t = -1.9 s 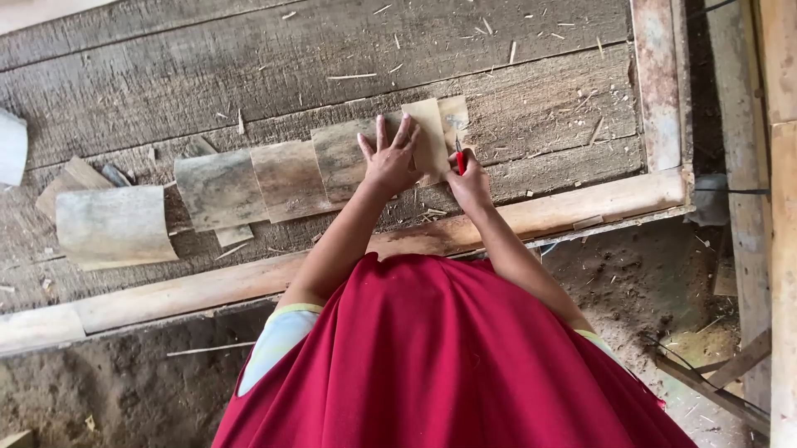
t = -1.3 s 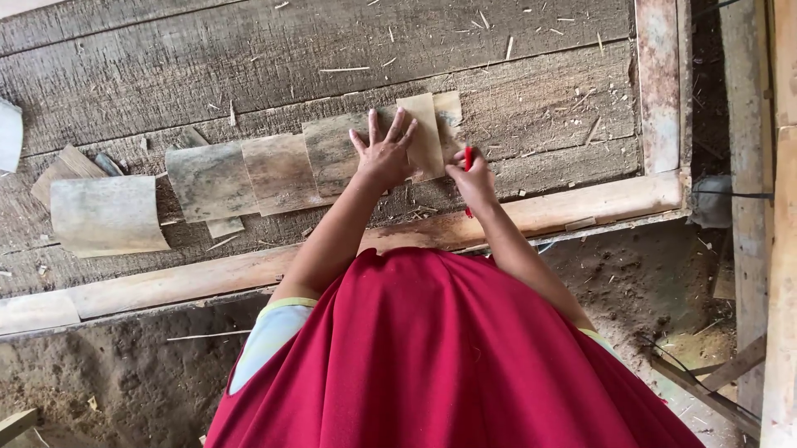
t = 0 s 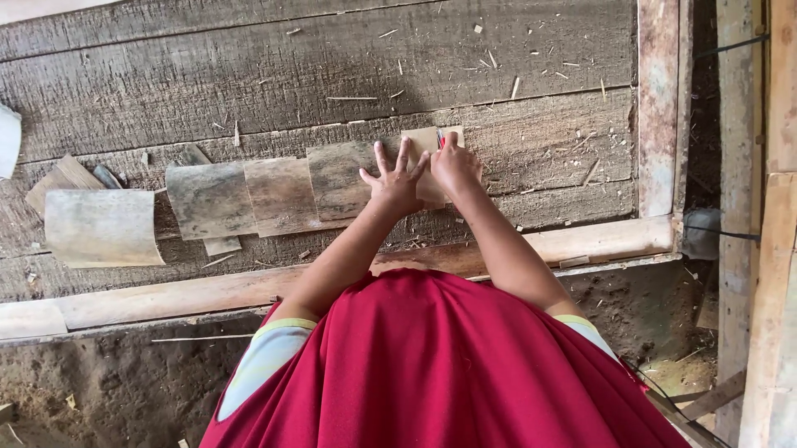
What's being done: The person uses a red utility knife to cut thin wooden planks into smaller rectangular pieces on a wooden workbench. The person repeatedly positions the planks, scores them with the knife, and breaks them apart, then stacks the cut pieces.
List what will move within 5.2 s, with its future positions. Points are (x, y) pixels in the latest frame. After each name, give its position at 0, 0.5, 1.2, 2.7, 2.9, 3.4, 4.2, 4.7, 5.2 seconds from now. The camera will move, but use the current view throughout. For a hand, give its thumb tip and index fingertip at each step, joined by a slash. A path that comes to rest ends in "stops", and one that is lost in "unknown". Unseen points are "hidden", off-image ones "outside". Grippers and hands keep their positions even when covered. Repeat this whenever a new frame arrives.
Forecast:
red utility knife: (445, 149) (450, 185) (458, 232) (458, 233) (462, 237) (439, 142) (458, 226) (438, 189) (455, 172)
small tan rectangular wood strip: (423, 159) (421, 157) (424, 162) (423, 163) (424, 163) (420, 164) (423, 163) (422, 160) (466, 140)
veneer sheet with a dark knot: (354, 178) (351, 177) (350, 177) (350, 178) (350, 179) (351, 178) (351, 177) (350, 180) (378, 176)
left hand: (425, 208)/(426, 157) (428, 207)/(424, 159) (410, 197)/(424, 156) (419, 203)/(423, 158) (415, 200)/(422, 158) (422, 206)/(423, 159) (423, 204)/(422, 158) (410, 191)/(421, 157) (339, 184)/(312, 154)
right hand: (437, 155)/(445, 150) (439, 167)/(450, 162) (448, 228)/(459, 219) (451, 229)/(454, 223) (453, 219)/(456, 218) (432, 150)/(441, 144) (456, 218)/(455, 209) (418, 196)/(434, 184) (440, 181)/(452, 176)

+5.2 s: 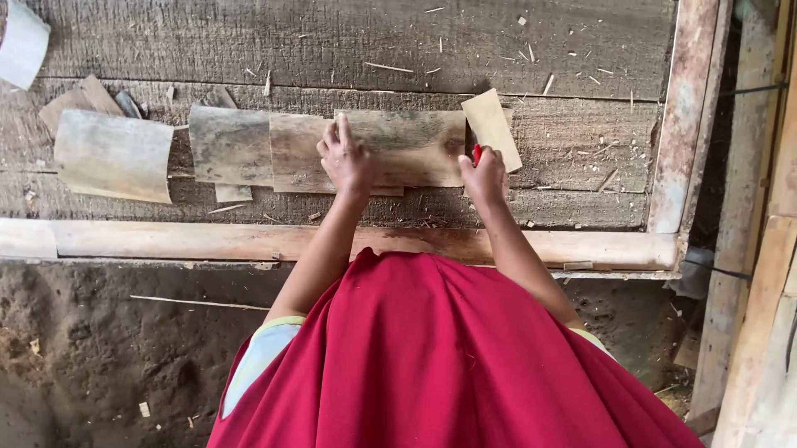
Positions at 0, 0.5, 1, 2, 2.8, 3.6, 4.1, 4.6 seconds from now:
red utility knife: (477, 157) (446, 177) (374, 173) (309, 163) (66, 194) outside outside outside
veneer sheet with a dark knot: (401, 148) (370, 156) (292, 144) (214, 143) outside outside outside outside
brownish veneer sheet: (301, 153) (286, 151) (296, 168) (236, 172) (15, 196) outside (14, 167) (14, 167)
gray-stained veneer sheet: (232, 146) (232, 146) (195, 133) hidden hidden hidden hidden hidden
left hand: (360, 151)/(341, 115) (312, 152)/(291, 125) (231, 133)/(219, 126) (151, 129)/(139, 111) (13, 213)/(23, 197) outside outside outside
right hand: (461, 164)/(473, 161) (428, 163)/(438, 167) (349, 160)/(365, 162) (281, 155)/(296, 149) (34, 192)/(60, 169) outside outside outside

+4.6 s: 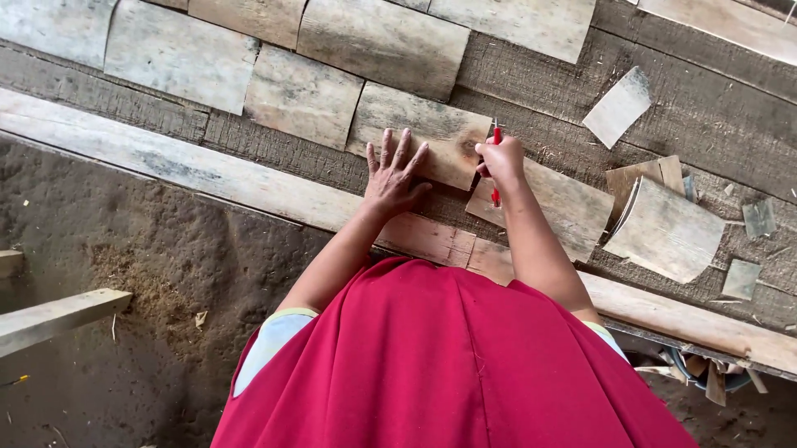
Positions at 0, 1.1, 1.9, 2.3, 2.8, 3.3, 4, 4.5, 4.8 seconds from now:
red utility knife: (496, 159) (442, 170) (498, 163) (546, 195) (590, 189) (577, 133) (603, 143) (597, 125) (596, 122)
brownish veneer sheet: (550, 209) (550, 209) (547, 209) (536, 206) (529, 198) (519, 183) (529, 108) (520, 94) (521, 90)
small whitish veneer piece: (618, 107) (618, 107) (618, 107) (618, 107) (618, 107) (623, 107) (680, 121) stops
left hand: (429, 188)/(427, 145) (376, 150)/(341, 130) (434, 153)/(428, 117) (502, 180)/(493, 151) (500, 161)/(500, 145) (469, 132)/(464, 122) (486, 99)/(485, 67) (519, 138)/(522, 107) (522, 129)/(517, 98)
right hand: (479, 149)/(483, 150) (412, 174)/(426, 137) (496, 171)/(501, 158) (543, 199)/(546, 183) (584, 194)/(590, 186) (576, 143)/(569, 117) (591, 120)/(601, 113) (583, 105)/(596, 95) (583, 103)/(594, 92)

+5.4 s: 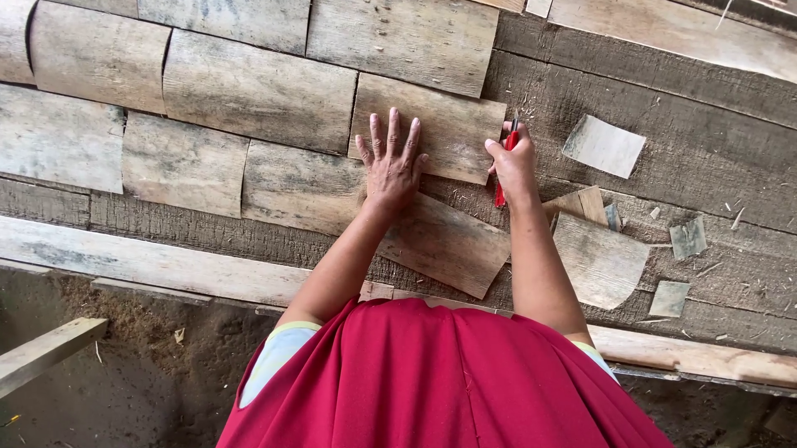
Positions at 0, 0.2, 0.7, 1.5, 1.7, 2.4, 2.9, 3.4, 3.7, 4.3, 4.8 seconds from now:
red utility knife: (507, 162) (507, 160) (511, 161) (518, 170) (503, 207) (524, 262) (525, 253) (525, 246) (525, 243) (532, 232) (569, 243)
gray-stained veneer sheet: (448, 245) (448, 245) (448, 245) (448, 245) (448, 231) (448, 209) stops
pale curved veneer sheet: (600, 260) (600, 260) (600, 260) (600, 260) (600, 260) (600, 260) (600, 260) (600, 260) (600, 260) (600, 260) (620, 265)
left hand: (427, 157)/(417, 121) (427, 157)/(418, 121) (424, 159)/(415, 120) (402, 185)/(399, 163) (408, 206)/(397, 187) (391, 195)/(388, 176) (438, 257)/(435, 222) (441, 257)/(437, 220) (441, 257)/(437, 220) (440, 257)/(437, 218) (449, 260)/(451, 221)
right hand: (490, 142)/(504, 126) (492, 142)/(507, 122) (495, 143)/(509, 127) (498, 177)/(504, 170) (493, 224)/(499, 223) (508, 243)/(519, 232) (511, 233)/(522, 221) (510, 231)/(520, 223) (511, 229)/(519, 221) (520, 238)/(526, 228) (557, 249)/(566, 241)

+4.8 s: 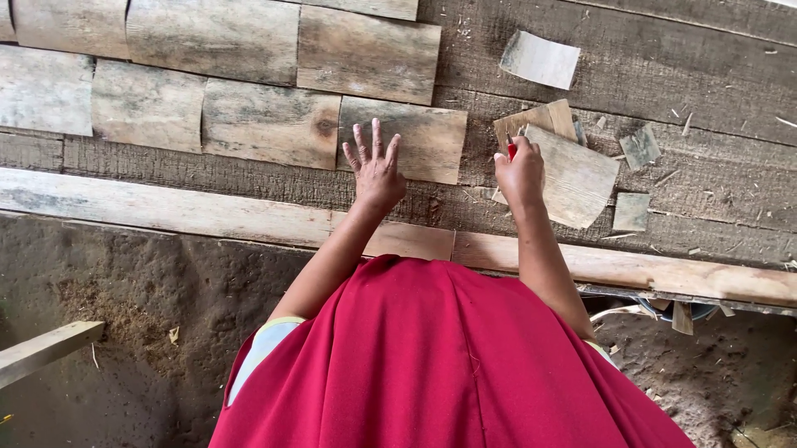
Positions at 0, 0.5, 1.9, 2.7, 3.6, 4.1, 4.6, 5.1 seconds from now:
red utility knife: (512, 151) (576, 171) (596, 33) (536, 15) (531, 12) (532, 15) (538, 19) (474, 44)
pale curved veneer sheet: (570, 177) (556, 176) outside outside stops
left hand: (399, 179)/(396, 139) (496, 185)/(499, 165) (503, 75)/(498, 36) (481, 38)/outside (487, 40)/outside (478, 25)/outside (474, 10)/outside (402, 43)/(371, 15)
right hand: (501, 158)/(509, 150) (566, 176)/(581, 168) outside outside outside outside outside (454, 49)/(467, 32)

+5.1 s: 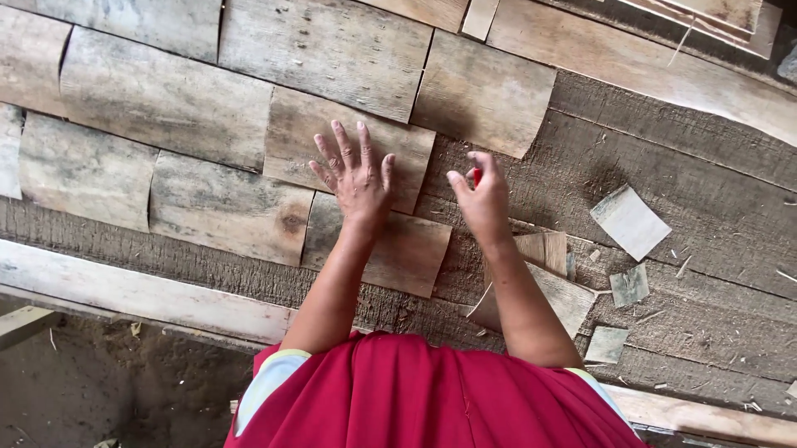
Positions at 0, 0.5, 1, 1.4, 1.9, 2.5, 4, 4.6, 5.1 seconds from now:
red utility knife: (474, 175) (443, 175) (453, 180) (543, 245) (595, 287) (621, 315) (591, 224) (559, 217) (554, 217)
beige veneer sheet: (548, 305) (548, 305) (548, 305) (528, 329) (573, 365) (586, 348) (557, 226) (519, 224) (515, 222)
left hand: (393, 156)/(360, 122) (395, 161)/(361, 127) (394, 160)/(361, 126) (474, 248)/(470, 242) (502, 298)/(503, 289) (483, 273)/(482, 264) (524, 282)/(531, 280) (497, 241)/(488, 209) (496, 240)/(487, 208)
right hand: (451, 177)/(468, 160) (419, 186)/(432, 180) (433, 188)/(442, 181) (534, 263)/(540, 250) (581, 296)/(592, 283) (610, 297)/(611, 284) (579, 203)/(585, 195) (544, 197)/(547, 193) (539, 196)/(548, 186)

